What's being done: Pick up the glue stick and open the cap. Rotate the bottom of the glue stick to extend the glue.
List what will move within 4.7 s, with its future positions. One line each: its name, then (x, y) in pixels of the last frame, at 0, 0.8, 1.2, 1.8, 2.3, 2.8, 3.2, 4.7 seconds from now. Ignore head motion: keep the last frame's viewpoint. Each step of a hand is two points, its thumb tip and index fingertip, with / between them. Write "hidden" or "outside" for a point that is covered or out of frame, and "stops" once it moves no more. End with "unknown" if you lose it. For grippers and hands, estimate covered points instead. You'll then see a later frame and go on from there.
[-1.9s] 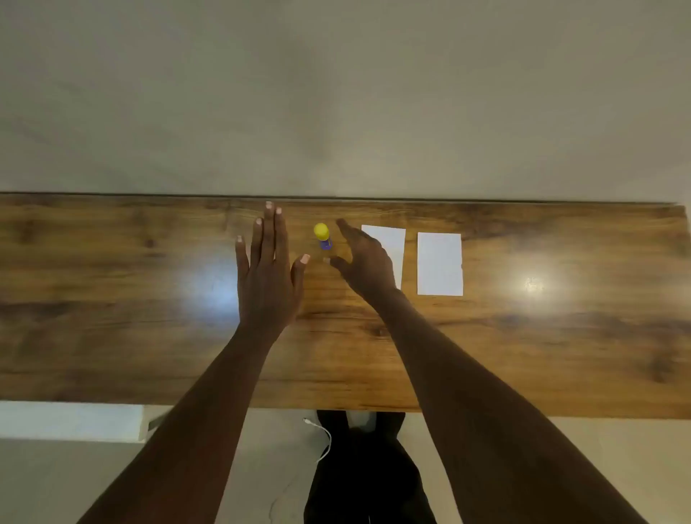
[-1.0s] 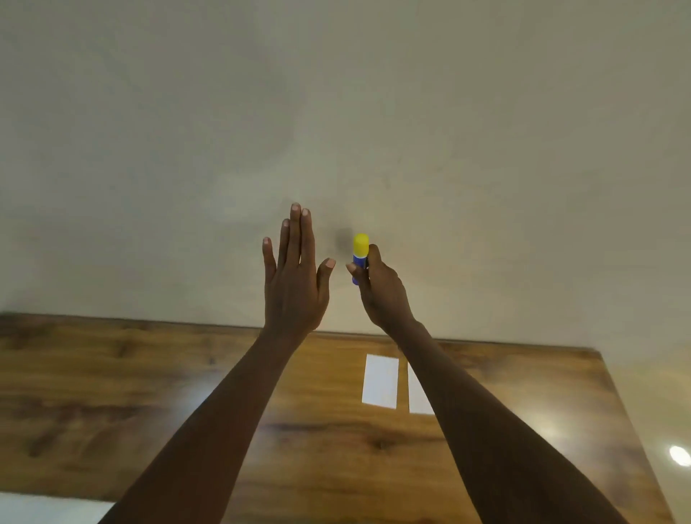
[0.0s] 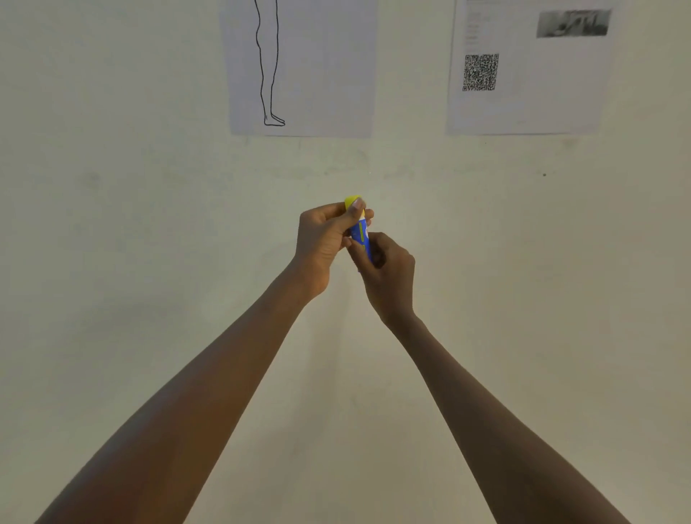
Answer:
blue glue stick: (361, 231) (358, 250) (358, 247) (353, 240) (356, 239) (351, 241) (348, 240) (357, 245)
yellow glue stick cap: (353, 204) (307, 198) (313, 230) (315, 228) (320, 226) (315, 228) (311, 227) (324, 230)
left hand: (359, 201)/(364, 206) (319, 196)/(325, 195) (342, 221)/(332, 221) (352, 225)/(338, 220) (356, 226)/(346, 222) (355, 231)/(337, 229) (351, 230)/(335, 226) (364, 235)/(349, 233)
right hand: (350, 240)/(357, 252) (351, 256)/(355, 272) (353, 255)/(355, 273) (346, 264)/(366, 260) (367, 260)/(354, 268) (363, 261)/(351, 270) (354, 261)/(346, 272) (359, 268)/(352, 271)

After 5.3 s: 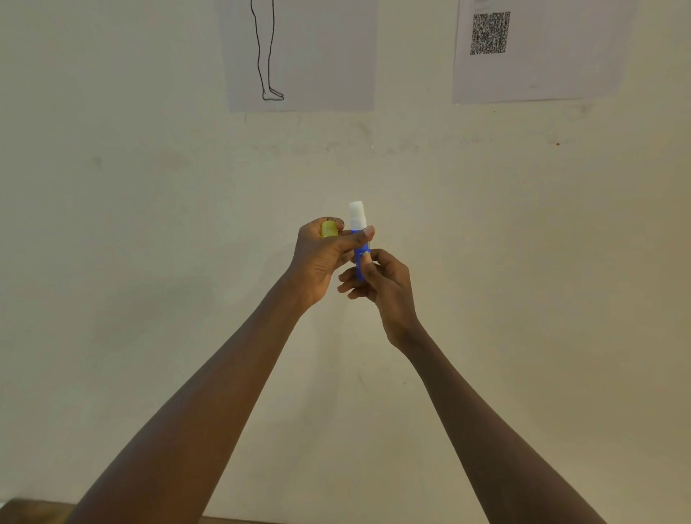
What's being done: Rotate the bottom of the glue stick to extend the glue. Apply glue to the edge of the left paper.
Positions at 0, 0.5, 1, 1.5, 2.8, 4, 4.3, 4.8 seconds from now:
blue glue stick: (361, 241) (375, 313) (393, 441) outside outside outside outside outside
yellow glue stick cap: (329, 229) (344, 304) (342, 449) outside outside stops
left hand: (367, 232)/(349, 232) (373, 310)/(362, 307) (345, 435)/(352, 437) outside outside outside outside outside
right hand: (363, 253)/(349, 258) (378, 328)/(370, 323) (398, 448)/(392, 433) outside outside outside outside outside

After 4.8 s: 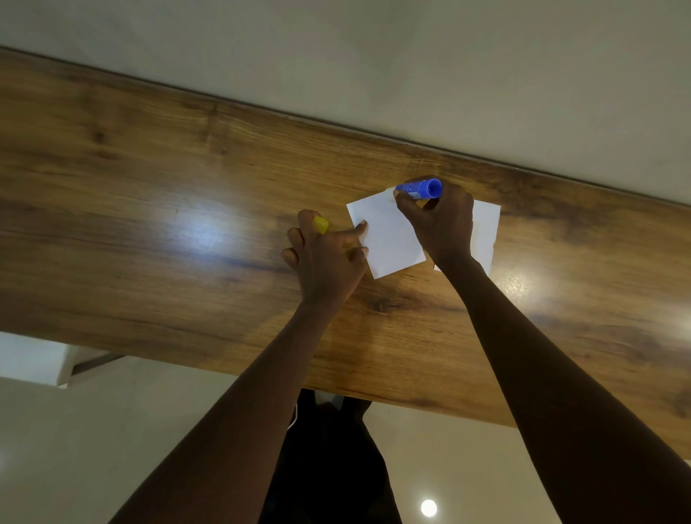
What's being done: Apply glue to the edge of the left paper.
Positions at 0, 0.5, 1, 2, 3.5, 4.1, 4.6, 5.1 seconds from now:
blue glue stick: (416, 190) (422, 187) (428, 198) (448, 244) (455, 235) (430, 226) (388, 220) (385, 217)
yellow glue stick cap: (321, 224) (320, 224) (320, 224) (322, 223) (349, 214) (336, 217) (322, 223) (322, 225)
white paper piece: (387, 232) (387, 231) (387, 231) (389, 231) (367, 248) (359, 254) stops
left hand: (364, 245)/(354, 220) (364, 245)/(355, 220) (362, 245)/(354, 220) (363, 243)/(355, 222) (361, 252)/(351, 235) (357, 257)/(339, 245) (353, 255)/(337, 231) (352, 256)/(337, 233)
right hand: (399, 190)/(412, 186) (405, 188)/(419, 184) (409, 198)/(420, 194) (429, 242)/(434, 240) (439, 230)/(447, 224) (413, 224)/(421, 214) (372, 225)/(383, 203) (372, 224)/(377, 203)

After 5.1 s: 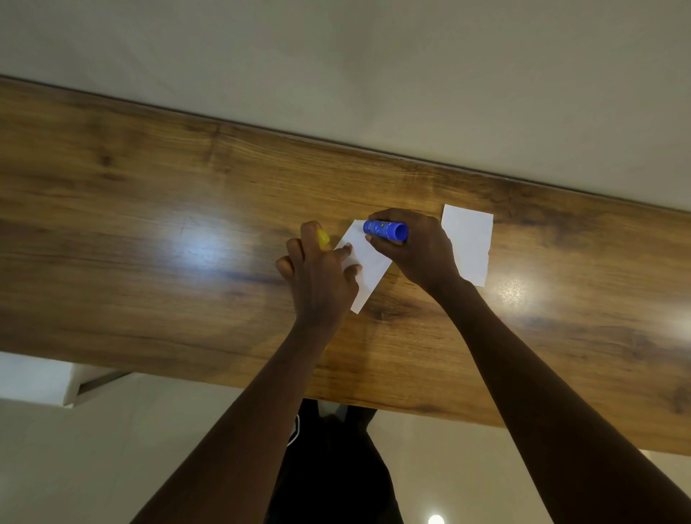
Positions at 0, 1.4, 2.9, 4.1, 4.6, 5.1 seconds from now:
blue glue stick: (383, 229) (448, 242) (363, 250) (370, 241) (402, 228) (412, 225)
yellow glue stick cap: (323, 238) (350, 231) (303, 258) stops
white paper piece: (358, 266) (387, 262) (358, 255) stops
left hand: (353, 267)/(337, 246) (346, 276)/(356, 253) (332, 277)/(330, 259) (330, 273)/(331, 247) stops
right hand: (371, 236)/(375, 216) (433, 242)/(440, 225) (348, 257)/(358, 233) (355, 248)/(364, 229) (388, 232)/(398, 215) (398, 227)/(408, 212)

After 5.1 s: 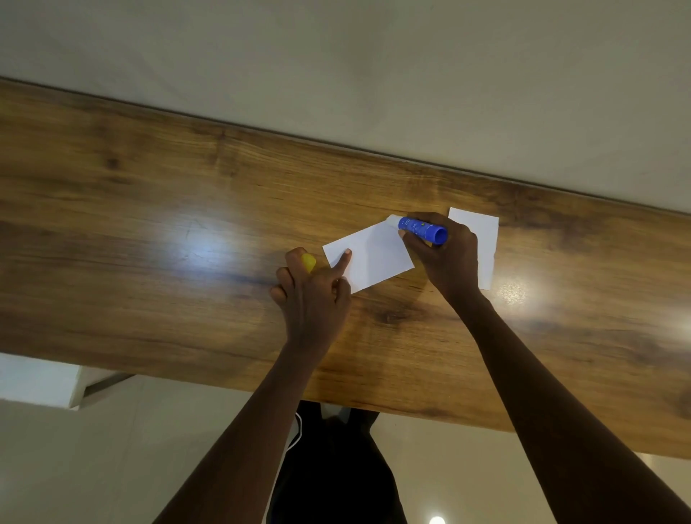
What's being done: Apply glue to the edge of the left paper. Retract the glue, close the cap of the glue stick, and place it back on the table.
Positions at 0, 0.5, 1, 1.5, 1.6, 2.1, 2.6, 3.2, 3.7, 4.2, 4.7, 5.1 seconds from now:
blue glue stick: (418, 228) (448, 228) (449, 234) (450, 235) (448, 235) (407, 230) (394, 229) (413, 240) (430, 254) (471, 266) (485, 262) (464, 246)
yellow glue stick cap: (309, 261) (312, 251) (316, 235) (322, 236) (330, 239) (331, 240) (326, 242) (330, 242) (330, 242) (324, 234) (333, 232) (372, 222)
white paper piece: (368, 256) (372, 258) (371, 261) (375, 261) (375, 262) (372, 264) (371, 263) (373, 262) (373, 264) (369, 267) (390, 268) (409, 273)
left hand: (338, 277)/(337, 253) (346, 272)/(338, 249) (351, 268)/(338, 248) (350, 268)/(344, 246) (353, 274)/(347, 249) (359, 270)/(345, 252) (356, 269)/(344, 255) (362, 269)/(344, 253) (363, 269)/(343, 255) (352, 270)/(341, 254) (370, 242)/(361, 225) (386, 216)/(394, 200)
right hand: (405, 230)/(414, 214) (435, 229)/(445, 219) (438, 235)/(446, 223) (438, 236)/(446, 222) (436, 235)/(445, 222) (393, 233)/(402, 216) (380, 232)/(387, 214) (402, 246)/(406, 229) (417, 260)/(422, 242) (456, 266)/(468, 245) (466, 263)/(481, 246) (454, 252)/(464, 237)

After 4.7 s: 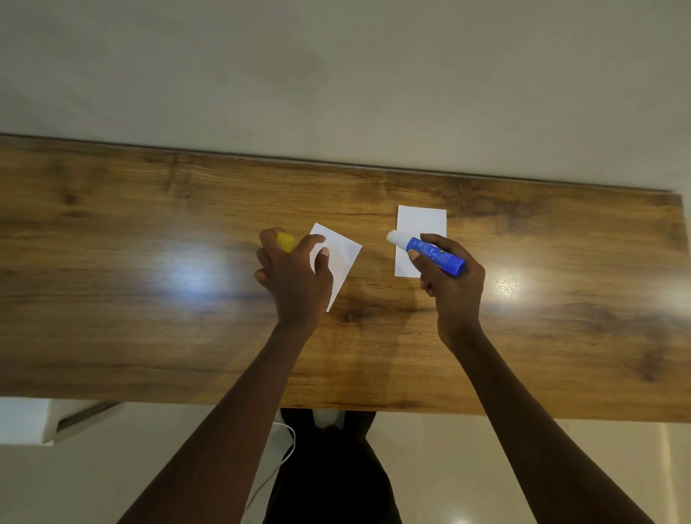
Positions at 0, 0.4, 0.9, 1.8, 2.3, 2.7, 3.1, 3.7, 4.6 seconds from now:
blue glue stick: (428, 252) (402, 238) outside hidden hidden hidden hidden hidden hidden
yellow glue stick cap: (285, 241) (315, 226) outside hidden hidden hidden hidden hidden hidden
left hand: (321, 246)/(313, 231) (327, 219)/(333, 203) outside unknown
right hand: (410, 255)/(422, 237) (394, 246)/(401, 230) outside unknown

